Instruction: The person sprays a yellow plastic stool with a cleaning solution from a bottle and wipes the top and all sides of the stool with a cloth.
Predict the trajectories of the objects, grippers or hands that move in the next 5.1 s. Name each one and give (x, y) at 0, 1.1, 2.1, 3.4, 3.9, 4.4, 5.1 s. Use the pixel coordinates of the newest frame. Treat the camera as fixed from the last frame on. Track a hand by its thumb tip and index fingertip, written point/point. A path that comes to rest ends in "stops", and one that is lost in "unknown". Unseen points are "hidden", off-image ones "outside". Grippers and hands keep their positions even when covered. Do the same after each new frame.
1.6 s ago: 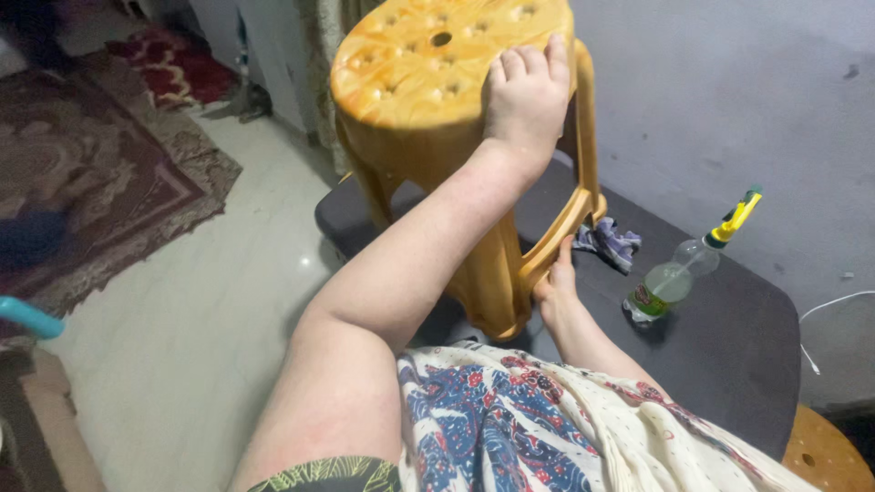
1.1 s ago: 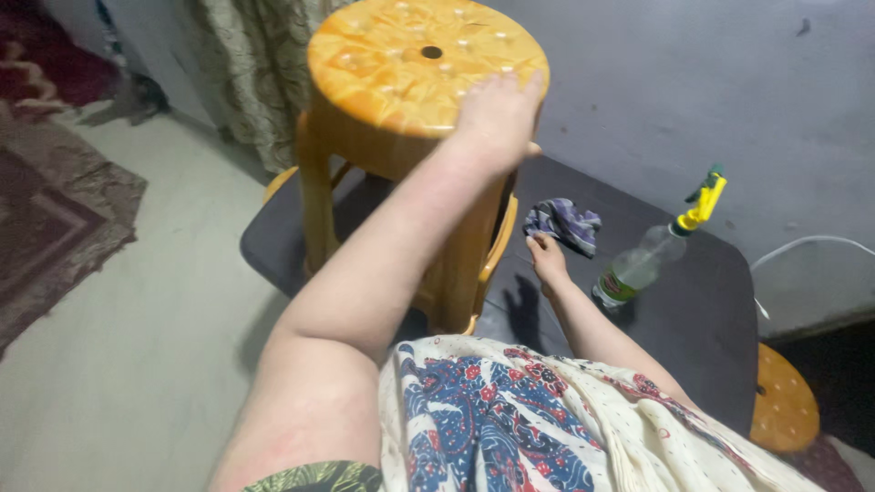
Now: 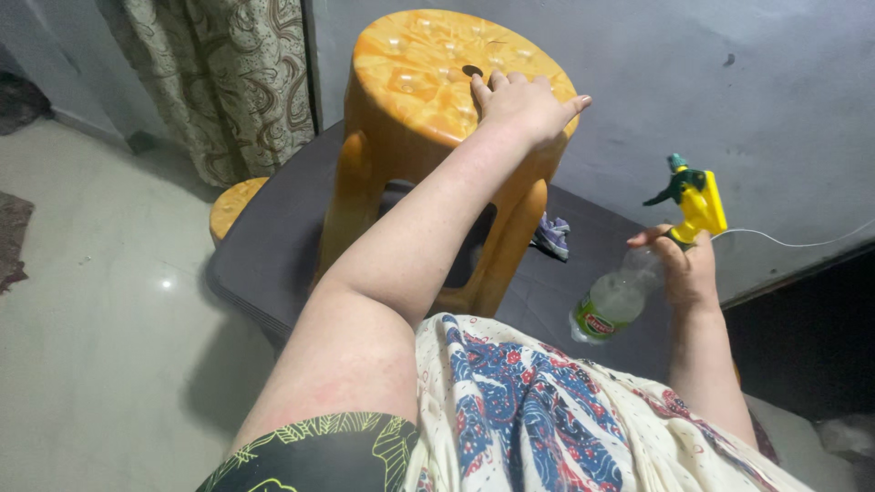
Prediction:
yellow plastic stool: (448, 161) (483, 162) (486, 164) hidden hidden (468, 184) (471, 176)
spray bottle with yellow trigger: (643, 267) (696, 214) (637, 168) (708, 270) (695, 286) (668, 297) (668, 297)
purple and grey checked cloth: (552, 236) (552, 236) (552, 236) (552, 236) (552, 236) (552, 236) (544, 266)
left hand: (585, 98)/(536, 88) outside outside/(472, 3) unknown
right hand: (653, 241)/(650, 233) (641, 140)/(609, 123) (587, 86)/(565, 65) (733, 227)/(747, 210) (704, 249)/(744, 243) (582, 261)/(587, 250) (561, 250)/(555, 250)

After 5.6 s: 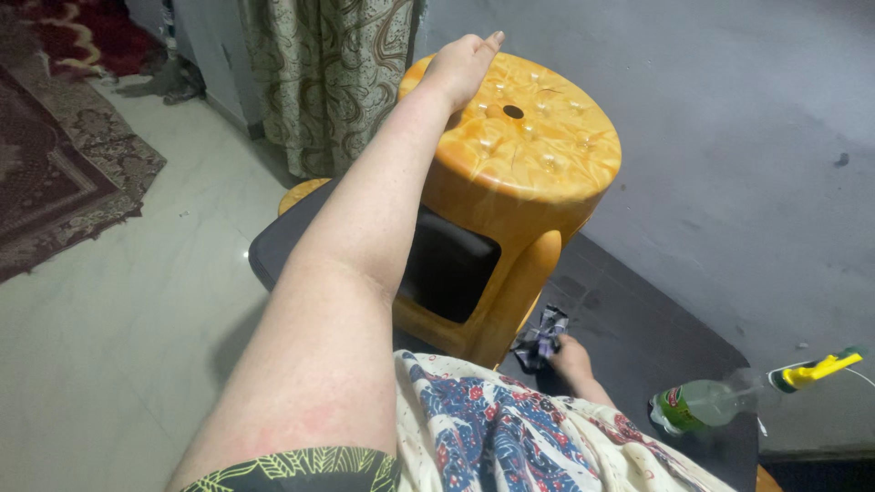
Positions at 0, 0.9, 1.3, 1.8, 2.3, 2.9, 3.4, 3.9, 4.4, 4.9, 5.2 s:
yellow plastic stool: (492, 208) (523, 229) (523, 232) (535, 235) (533, 236) (536, 237) (539, 238) (541, 237) (536, 236) (532, 237) (539, 237)
purple and grey checked cloth: (541, 339) (594, 167) (530, 178) (592, 178) (581, 191) (620, 162) (594, 174) (534, 219) (496, 153) (526, 130) (516, 139)
left hand: (500, 36)/(486, 66) (503, 65)/(502, 72) (513, 91)/(488, 67) (512, 103)/(489, 81) (498, 102)/(490, 94) (499, 104)/(490, 97) (502, 100)/(494, 92) (495, 93)/(495, 97) (502, 74)/(498, 94) (506, 59)/(497, 85) (508, 58)/(498, 81)
right hand: (546, 350)/(551, 335) (619, 185)/(632, 182) (571, 234)/(558, 196) (647, 223)/(619, 189) (627, 234)/(609, 211) (649, 199)/(634, 173) (635, 222)/(615, 193) (597, 264)/(563, 227) (520, 203)/(521, 164) (551, 173)/(554, 156) (542, 193)/(543, 164)

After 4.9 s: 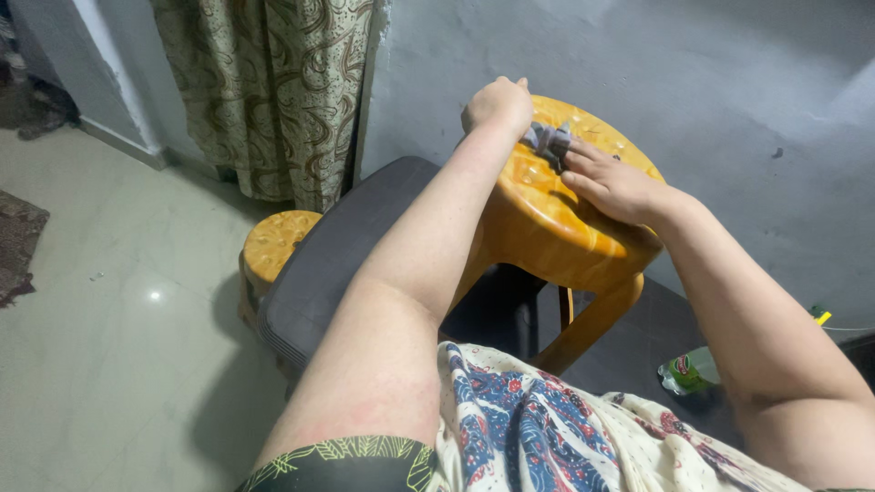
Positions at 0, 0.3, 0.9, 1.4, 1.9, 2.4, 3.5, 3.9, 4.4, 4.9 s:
purple and grey checked cloth: (550, 144) (546, 153) (540, 104) (594, 122) (569, 171) (591, 157) (592, 172) (609, 182) (610, 141) (571, 160)
left hand: (522, 79)/(508, 102) (523, 78)/(508, 98) (521, 48)/(499, 85) (524, 54)/(495, 84) (540, 67)/(500, 92) (535, 66)/(499, 90) (540, 72)/(503, 93) stops
right hand: (574, 180)/(568, 164) (572, 200)/(563, 172) (534, 139)/(524, 113) (587, 151)/(610, 127) (585, 226)/(591, 190) (586, 202)/(597, 173) (613, 219)/(606, 194) (622, 217)/(622, 202) (614, 169)/(613, 151) (595, 215)/(581, 184)

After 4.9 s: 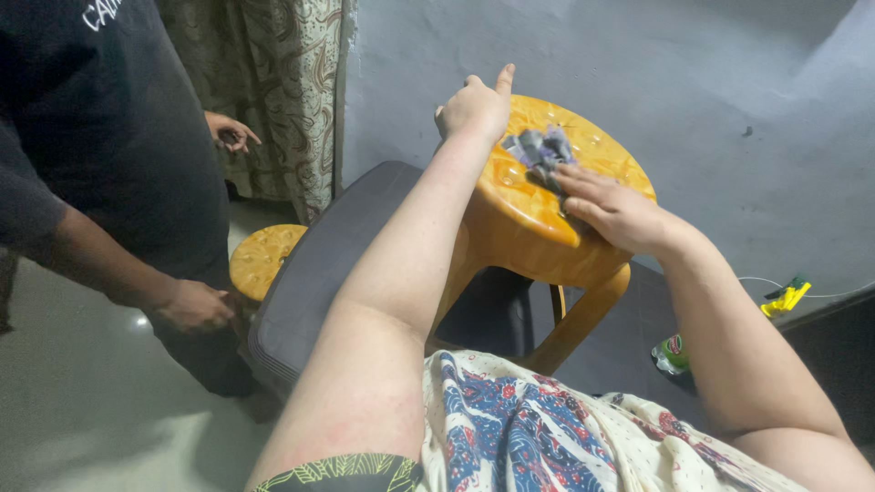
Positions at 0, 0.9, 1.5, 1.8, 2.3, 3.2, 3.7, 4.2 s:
purple and grey checked cloth: (543, 153) (573, 106) (494, 155) (555, 183) (576, 168) (529, 172) (598, 146) (572, 161)
left hand: (509, 67)/(477, 92) (500, 53)/(471, 83) (493, 55)/(469, 89) stops
right hand: (570, 205)/(555, 175) (572, 133)/(578, 110) (500, 193)/(490, 154) (586, 242)/(576, 202) (592, 217)/(586, 191) (549, 226)/(544, 191) (611, 181)/(600, 155) (586, 206)/(574, 178)

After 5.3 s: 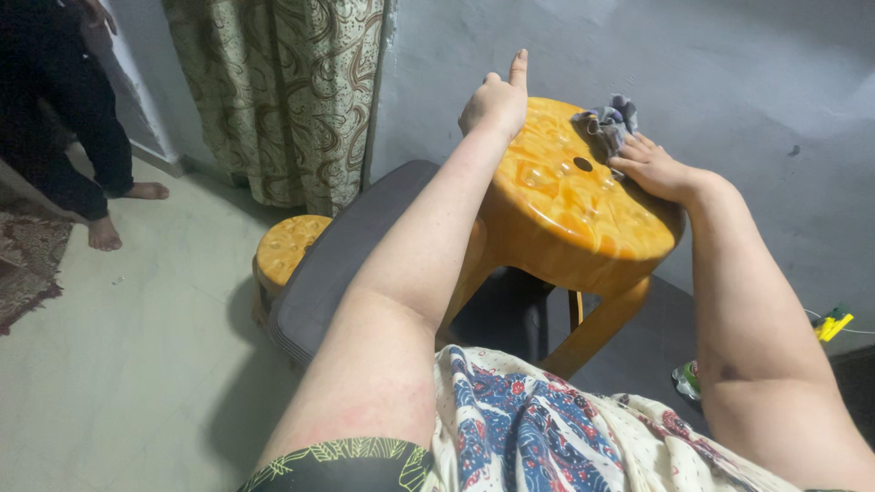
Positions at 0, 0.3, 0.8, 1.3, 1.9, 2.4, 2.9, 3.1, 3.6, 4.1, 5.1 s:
yellow plastic stool: (566, 241) (564, 244) (565, 245) (565, 247) (556, 246) (553, 245) (579, 231) (583, 220) (600, 233) (570, 254) (578, 256)
purple and grey checked cloth: (611, 124) (627, 176) (588, 196) (588, 194) (592, 198) (647, 311) (694, 261) (707, 234) (587, 247) (527, 260) (491, 264)
left hand: (521, 54)/(497, 85) (529, 59)/(502, 89) (534, 64)/(506, 92) (533, 65)/(506, 91) (481, 173)/(457, 170) (476, 190)/(474, 214) (451, 193)/(461, 192) (436, 205)/(466, 201) (434, 253)/(442, 258) (434, 287)/(449, 297) (477, 210)/(462, 189)
right hand: (621, 163)/(608, 153) (639, 221)/(634, 194) (603, 248)/(603, 229) (604, 248)/(605, 230) (616, 247)/(614, 225) (650, 298)/(631, 285) (690, 251)/(664, 244) (714, 231)/(694, 225) (584, 260)/(596, 249) (530, 276)/(540, 267) (506, 305)/(493, 283)

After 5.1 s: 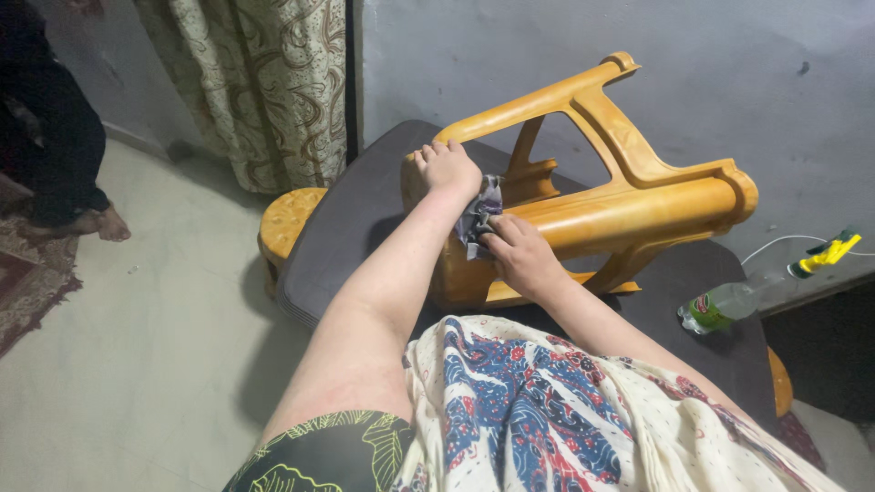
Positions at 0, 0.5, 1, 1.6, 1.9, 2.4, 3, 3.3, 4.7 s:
purple and grey checked cloth: (480, 216) (684, 178) (518, 203) (653, 189) (683, 166) (487, 213) (679, 179) (547, 199) (511, 223)
right hand: (499, 257)/(483, 235) (706, 199)/(704, 194) (539, 241)/(530, 211) (640, 233)/(655, 205) (671, 198)/(677, 186) (497, 252)/(485, 226) (701, 193)/(704, 181) (560, 218)/(568, 208) (536, 247)/(526, 233)

